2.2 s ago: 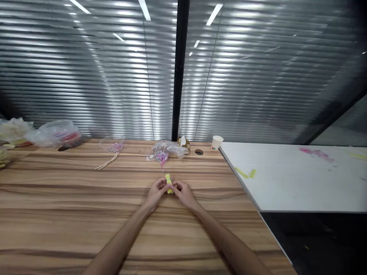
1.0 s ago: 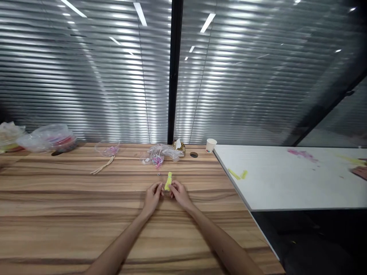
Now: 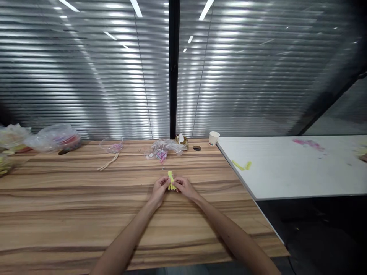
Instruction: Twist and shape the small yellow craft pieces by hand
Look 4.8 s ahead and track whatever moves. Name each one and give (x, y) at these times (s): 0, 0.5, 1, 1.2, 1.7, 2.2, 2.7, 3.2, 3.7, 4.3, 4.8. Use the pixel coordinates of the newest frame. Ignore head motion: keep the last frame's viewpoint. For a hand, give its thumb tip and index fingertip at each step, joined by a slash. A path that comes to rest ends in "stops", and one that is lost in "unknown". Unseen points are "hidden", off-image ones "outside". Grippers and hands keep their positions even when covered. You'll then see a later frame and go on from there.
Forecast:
left hand: (172, 180)/(172, 180) (171, 179)/(172, 181) (172, 179)/(172, 180) (172, 179)/(172, 181) (172, 179)/(173, 181) (172, 179)/(171, 182) (171, 178)/(169, 180) (174, 180)/(174, 179) (174, 180)/(173, 174) (169, 176)/(168, 174) (163, 172)/(165, 175)
right hand: (172, 183)/(176, 188) (172, 183)/(173, 188) (174, 184)/(177, 189) (173, 183)/(176, 189) (172, 183)/(174, 189) (171, 184)/(174, 190) (169, 183)/(174, 190) (174, 178)/(174, 182) (173, 178)/(173, 182) (172, 181)/(169, 185) (175, 179)/(173, 183)

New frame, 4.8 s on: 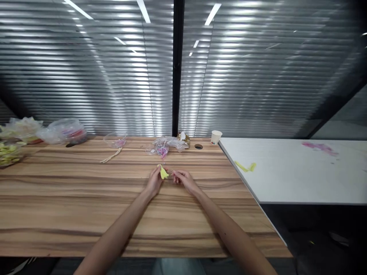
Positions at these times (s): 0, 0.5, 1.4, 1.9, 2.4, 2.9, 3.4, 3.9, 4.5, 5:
yellow pleated craft piece: (163, 173) (127, 178) (53, 190) stops
yellow pleated craft piece: (246, 168) (246, 168) (246, 168) (246, 168) (246, 168) (238, 161) (203, 156) (177, 166) stops
right hand: (174, 172)/(172, 177) (172, 176)/(171, 182) (170, 178)/(172, 185) (183, 168)/(180, 170) (227, 160)/(230, 155) (236, 165)/(237, 167) (205, 159)/(204, 159) (182, 168)/(179, 166) (179, 171)/(177, 169) (177, 175)/(174, 171)

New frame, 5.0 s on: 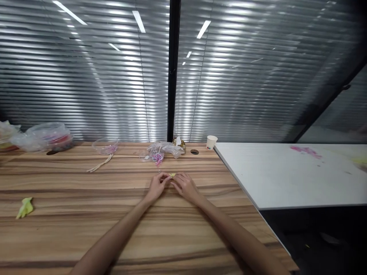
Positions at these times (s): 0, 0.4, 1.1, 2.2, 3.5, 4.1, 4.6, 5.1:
tiny pink craft fastener: hidden hidden hidden (173, 179) (166, 175) (167, 176) (167, 176) (169, 178)
left hand: (169, 177)/(170, 178) (173, 179)/(172, 183) (173, 179)/(172, 183) (175, 181)/(176, 182) (168, 175)/(168, 174) (168, 175)/(168, 176) (169, 175)/(169, 177) (170, 178)/(172, 175)
right hand: (173, 183)/(170, 179) (174, 182)/(172, 182) (175, 182)/(175, 184) (175, 178)/(175, 176) (180, 177)/(179, 177) (179, 179)/(177, 176) stops

